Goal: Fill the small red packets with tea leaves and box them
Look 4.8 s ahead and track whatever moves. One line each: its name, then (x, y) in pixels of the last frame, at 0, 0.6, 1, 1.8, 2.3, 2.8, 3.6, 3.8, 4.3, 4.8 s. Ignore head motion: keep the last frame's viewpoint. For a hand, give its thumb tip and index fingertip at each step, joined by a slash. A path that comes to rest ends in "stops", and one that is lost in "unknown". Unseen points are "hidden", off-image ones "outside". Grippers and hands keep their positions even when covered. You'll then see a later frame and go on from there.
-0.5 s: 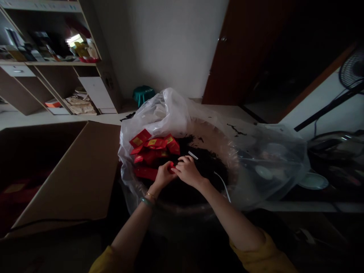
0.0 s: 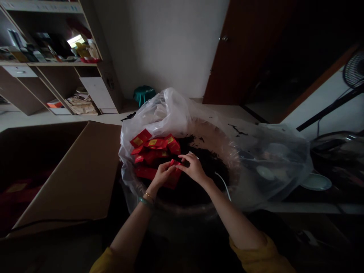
filled red tea packet: (173, 173) (173, 174) (177, 166) (175, 165) (173, 165) (176, 165) (171, 168) (172, 169) (175, 165) (174, 170)
left hand: (177, 165)/(177, 168) (175, 163)/(175, 166) (175, 164)/(178, 164) (172, 162)/(173, 164) (170, 162)/(171, 164) (172, 163)/(174, 162) (177, 172)/(173, 165) (176, 173)/(173, 168) (178, 168)/(177, 164) (174, 165)/(173, 165)
right hand: (175, 165)/(176, 158) (177, 162)/(178, 159) (178, 168)/(178, 164) (180, 169)/(175, 164) (172, 171)/(173, 166) (175, 167)/(175, 169) (174, 170)/(171, 165) (170, 175)/(173, 172) (178, 166)/(176, 163) (178, 163)/(177, 164)

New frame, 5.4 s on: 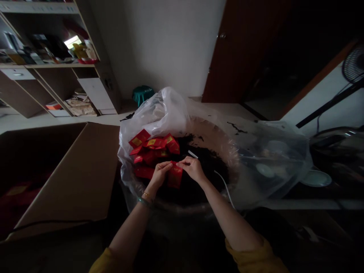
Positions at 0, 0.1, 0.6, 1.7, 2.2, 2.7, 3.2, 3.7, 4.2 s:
black handheld heat sealer: (198, 159) (198, 159) hidden (178, 165) (179, 165) (179, 165) (181, 163) stops
left hand: (173, 164)/(174, 166) (174, 164)/(174, 164) (179, 171)/(178, 169) (181, 175)/(178, 173) (176, 165)/(176, 161) (175, 165)/(175, 163) (181, 172)/(179, 168) (181, 171)/(178, 169) (178, 167)/(176, 167)
right hand: (176, 162)/(177, 165) (176, 162)/(177, 165) (181, 157)/(181, 156) (176, 170)/(174, 164) (178, 169)/(176, 164) (177, 169)/(175, 164) (180, 168)/(178, 161) stops

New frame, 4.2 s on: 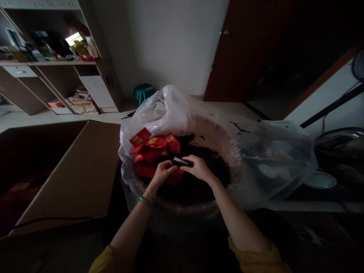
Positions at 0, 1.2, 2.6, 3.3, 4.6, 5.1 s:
filled red tea packet: (175, 175) (172, 138) (175, 144) (175, 144) hidden hidden
black handheld heat sealer: (183, 162) hidden (200, 163) stops
left hand: (179, 166)/(177, 166) (164, 162)/(162, 155) (168, 140)/(170, 137) (158, 169)/(161, 156) (147, 160)/(139, 136) (147, 163)/(142, 141)
right hand: (182, 166)/(181, 159) (175, 143)/(175, 136) (180, 164)/(176, 160) (172, 170)/(171, 160) (166, 141)/(175, 133) (158, 151)/(156, 139)

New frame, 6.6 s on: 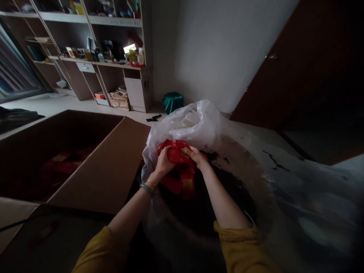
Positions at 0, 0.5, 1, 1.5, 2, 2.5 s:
bunch of red tea packets: (176, 152) (163, 146) (51, 154) (53, 169) hidden hidden
bunch of red tea packets: hidden hidden hidden (170, 157) (178, 156) (173, 155)
left hand: (176, 160)/(173, 147) (159, 155)/(153, 138) (67, 161)/(11, 154) (162, 162)/(164, 151) (172, 162)/(174, 158) (164, 146)/(163, 146)
right hand: (182, 149)/(180, 148) (163, 140)/(163, 137) (50, 137)/(68, 135) (174, 167)/(178, 155) (185, 175)/(186, 163) (180, 166)/(180, 147)

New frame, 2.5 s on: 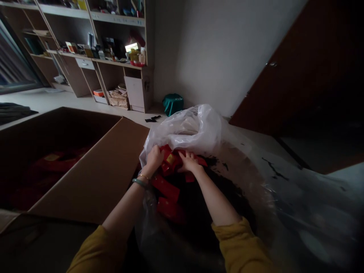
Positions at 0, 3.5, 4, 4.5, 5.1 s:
bunch of red tea packets: (171, 160) (174, 160) (177, 157) (157, 134) (50, 173)
left hand: (162, 151)/(161, 151) (171, 171)/(173, 157) (175, 167)/(175, 155) (124, 157)/(118, 139) (48, 172)/(12, 150)
right hand: (178, 172)/(178, 152) (179, 159)/(172, 152) (184, 156)/(177, 152) (137, 136)/(127, 132) (51, 155)/(31, 132)

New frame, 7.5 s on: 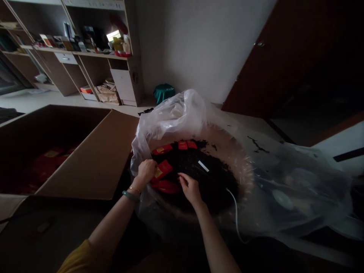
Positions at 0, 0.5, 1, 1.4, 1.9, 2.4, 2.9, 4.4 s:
flat red packet with gold label: (162, 170) (178, 175) (186, 190) (193, 177) (193, 177) (197, 183) (197, 184) (193, 184)
flat red packet with gold label: hidden hidden (161, 170) (161, 170) (161, 170) (165, 167) (166, 168) (158, 163)
left hand: (155, 168)/(156, 168) (172, 171)/(174, 171) (187, 179)/(188, 184) (189, 181)/(190, 175) (189, 177)/(191, 178) (159, 191)/(170, 170) (167, 181)/(167, 170) (187, 186)/(195, 176)
right hand: (181, 177)/(176, 174) (185, 172)/(188, 159) (191, 181)/(191, 171) (200, 178)/(199, 183) (204, 179)/(206, 188) (211, 186)/(208, 185) (210, 187)/(208, 188) (195, 183)/(192, 179)

